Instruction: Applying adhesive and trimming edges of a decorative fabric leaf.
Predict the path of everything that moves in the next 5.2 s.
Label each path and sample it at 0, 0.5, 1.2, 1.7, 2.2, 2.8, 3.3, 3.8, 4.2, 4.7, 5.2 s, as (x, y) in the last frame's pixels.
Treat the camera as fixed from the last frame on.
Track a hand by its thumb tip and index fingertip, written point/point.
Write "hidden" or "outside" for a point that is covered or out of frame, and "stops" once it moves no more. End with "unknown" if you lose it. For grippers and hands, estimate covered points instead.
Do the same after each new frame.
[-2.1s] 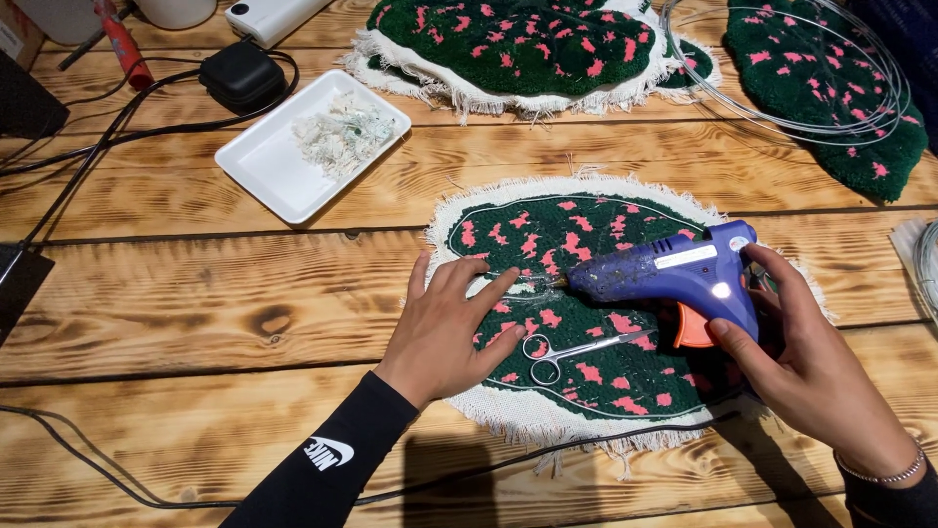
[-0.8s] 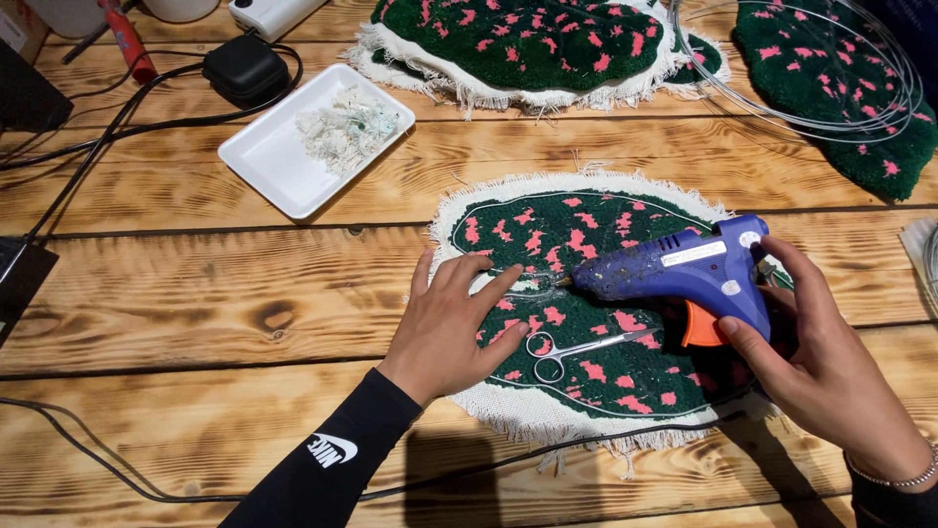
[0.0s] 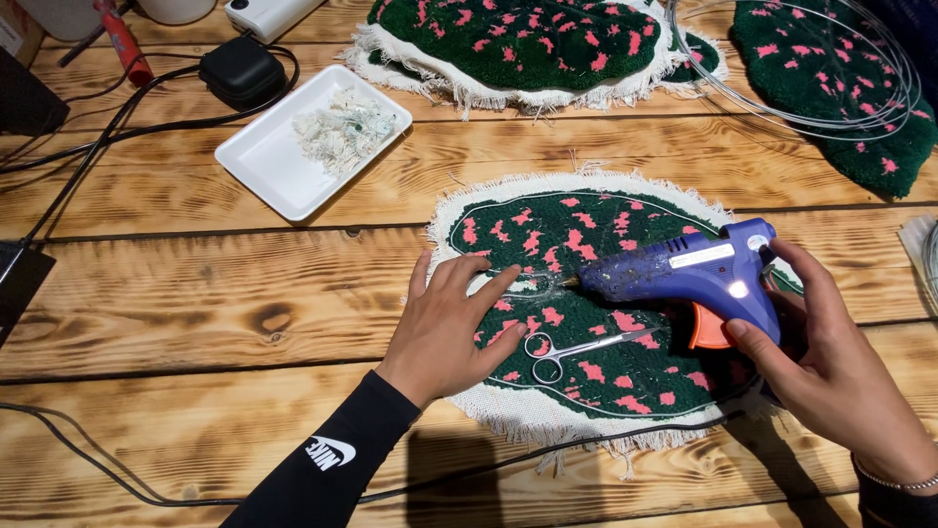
blue hot glue gun: (699, 271) (696, 271) (702, 268) (702, 265) (697, 263) (703, 261) (710, 262) (715, 262) (719, 261) (724, 259) (734, 257)
left hand: (522, 332)/(515, 268) (521, 331)/(514, 268) (520, 330)/(513, 269) (521, 331)/(514, 270) (523, 331)/(506, 263) (505, 280)/(505, 276) (518, 277)/(509, 276) (522, 281)/(512, 271) (521, 281)/(523, 276) (528, 289)/(526, 281) (523, 282)/(540, 266)
right hand: (731, 328)/(769, 243) (730, 330)/(768, 244) (740, 327)/(777, 246) (737, 321)/(779, 238) (731, 317)/(770, 231) (733, 321)/(771, 246) (738, 322)/(777, 248) (742, 325)/(782, 249) (748, 328)/(788, 255) (752, 326)/(794, 254) (760, 321)/(805, 246)

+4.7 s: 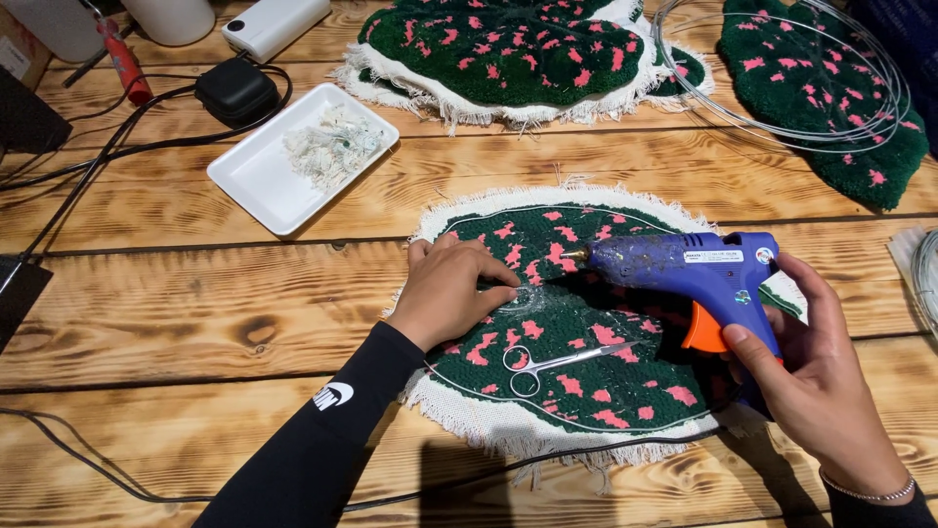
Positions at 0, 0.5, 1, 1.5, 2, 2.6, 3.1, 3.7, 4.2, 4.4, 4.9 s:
left hand: (513, 298)/(512, 290) (507, 291)/(524, 275) (507, 304)/(527, 283) (515, 304)/(529, 269) (517, 311)/(541, 256) (509, 350)/(492, 287) (542, 386)/(496, 301) (543, 388)/(501, 297) (542, 388)/(511, 316) stops

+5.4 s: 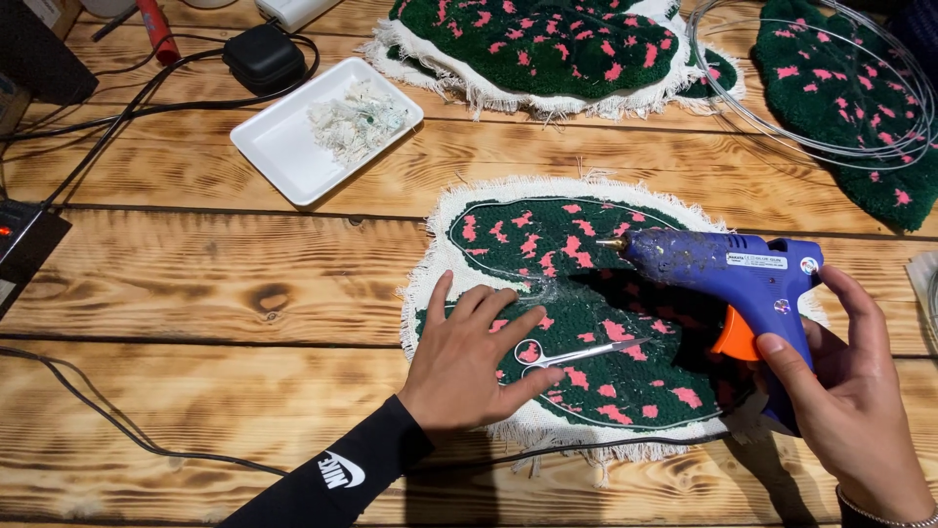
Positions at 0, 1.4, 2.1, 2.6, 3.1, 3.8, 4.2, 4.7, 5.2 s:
blue hot glue gun: (744, 273) (751, 273) (756, 273) (755, 274) (744, 277) (723, 281) (721, 274) (737, 241) (713, 236)
left hand: (556, 379)/(536, 315) (521, 307)/(520, 299) (511, 307)/(513, 298) (498, 303)/(497, 296) (501, 289)/(503, 271) (512, 285)/(514, 278) (514, 291)/(512, 282) (512, 286)/(511, 264) (653, 452)/(638, 386)
right hand: (768, 341)/(820, 275) (772, 342)/(827, 274) (776, 344)/(833, 273) (774, 343)/(833, 273) (766, 345)/(822, 277) (760, 348)/(791, 286) (759, 342)/(792, 275) (783, 309)/(812, 243) (774, 298)/(780, 233)

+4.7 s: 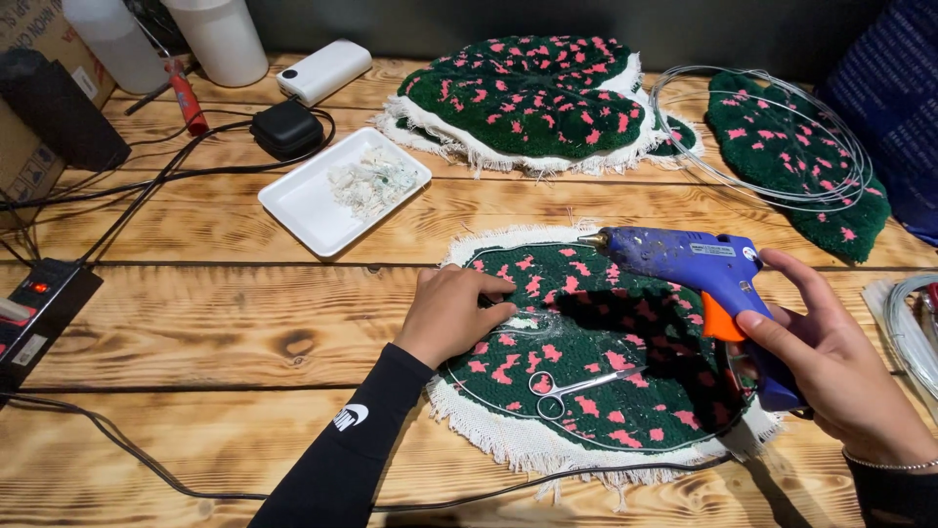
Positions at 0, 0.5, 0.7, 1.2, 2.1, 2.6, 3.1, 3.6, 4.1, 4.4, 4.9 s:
blue hot glue gun: (703, 265) (683, 262) (656, 236) (572, 111) (316, 233) (268, 211) (274, 280) (276, 266) (287, 278) (285, 278) (282, 241)
white tray of fabric scraps: (344, 192) (344, 192) (344, 192) (344, 192) (344, 192) (344, 192) (350, 183) (376, 197) (367, 197) (365, 194) (374, 204)
left hand: (513, 311)/(510, 293) (649, 450)/(631, 395) (739, 485)/(700, 397) (541, 465)/(532, 458) (323, 245)/(304, 266) (242, 200)/(260, 213) (264, 265)/(277, 268) (271, 260)/(281, 257) (298, 266)/(280, 267) (320, 284)/(276, 259) (304, 257)/(275, 234)
right hand: (749, 321)/(766, 265) (738, 310)/(738, 256) (710, 284)/(705, 227) (610, 161)/(621, 108) (276, 288)/(292, 254) (215, 386)/(209, 311) (369, 243)/(360, 231) (380, 258)/(371, 255) (381, 259)/(370, 255) (380, 256)/(372, 251) (392, 259)/(386, 254)

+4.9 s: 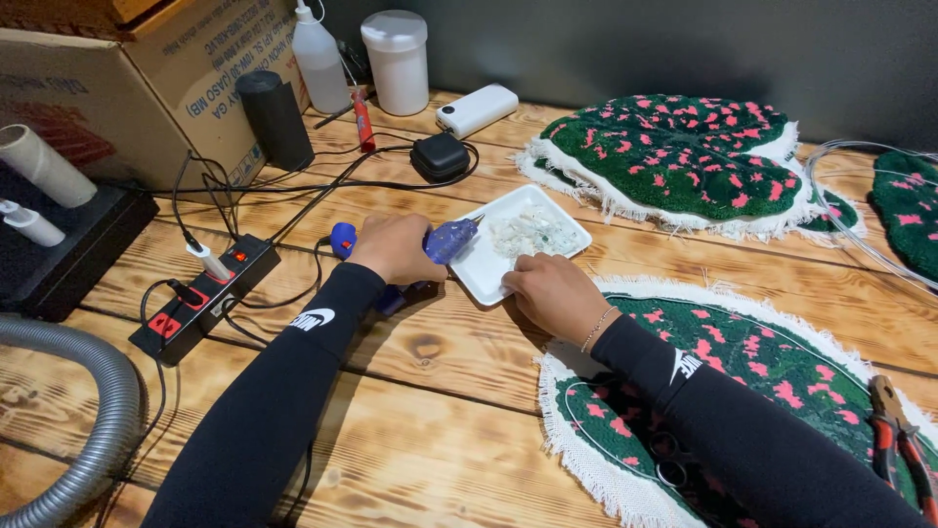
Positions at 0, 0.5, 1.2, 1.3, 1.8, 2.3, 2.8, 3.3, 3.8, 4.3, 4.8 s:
blue hot glue gun: (419, 261) (444, 238) (447, 235) (447, 235) (464, 231) (468, 225) (436, 231) (465, 252) stops
small silver scissors: (671, 472) (671, 472) (671, 472) (671, 472) (671, 472) (671, 472) (671, 472) (671, 472) (743, 494) (751, 499) (757, 447)
red and black pliers: (894, 431) (894, 431) (894, 431) (894, 431) (894, 431) (894, 431) (894, 431) (894, 431) (926, 484) outside outside
left hand: (441, 279)/(419, 255) (474, 248)/(452, 222) (476, 257)/(451, 209) (476, 257)/(449, 212) (485, 241)/(463, 222) (497, 239)/(470, 214) (524, 236)/(513, 203) (620, 342)/(603, 340) (705, 462)/(689, 457) (706, 480)/(696, 466) (713, 456)/(696, 439)
right hand: (517, 294)/(511, 289) (505, 311)/(508, 306) (506, 305)/(510, 289) (519, 290)/(524, 275) (583, 251)/(588, 246) (582, 254)/(589, 258) (621, 247)/(628, 247) (826, 378)/(834, 364) (887, 464)/(907, 446) (936, 463)/(923, 465) outside

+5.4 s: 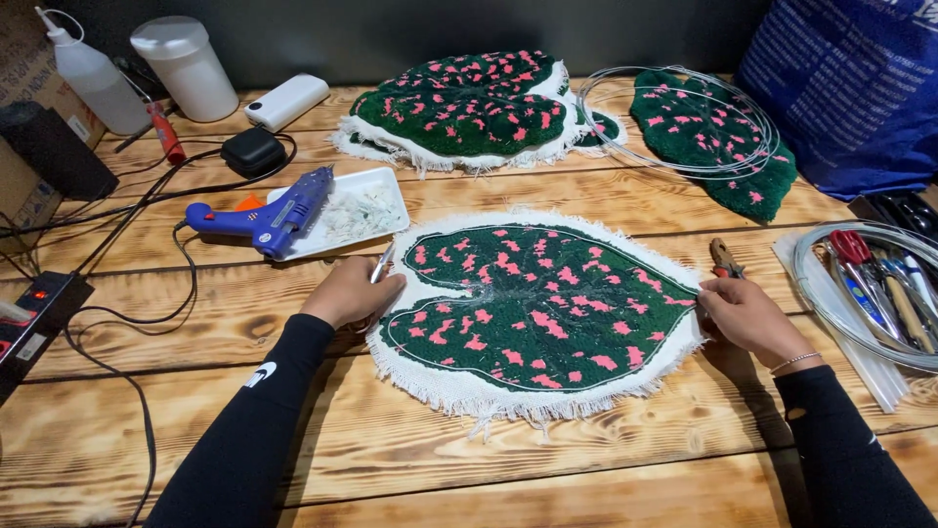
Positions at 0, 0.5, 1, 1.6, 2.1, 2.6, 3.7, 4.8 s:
small silver scissors: (380, 268) (431, 334) (429, 327) (528, 291) (683, 261) (675, 221) (635, 478) (631, 495)
green and pink fabric leaf with white fringe: (533, 307) (567, 320) (532, 280) (534, 277) (544, 280) (553, 288) (571, 282) (571, 282)
left hand: (402, 280)/(377, 293) (446, 355)/(426, 359) (452, 328)/(430, 351) (526, 252)/(541, 255) (454, 255)/(433, 239) (458, 305)/(453, 289) (577, 412)/(578, 413) (588, 426)/(585, 416)
right hand: (703, 293)/(698, 298) (713, 244)/(714, 249) (594, 168)/(601, 139) (549, 292)/(513, 297) (661, 280)/(670, 290) (648, 248)/(661, 243) (654, 513)/outside outside

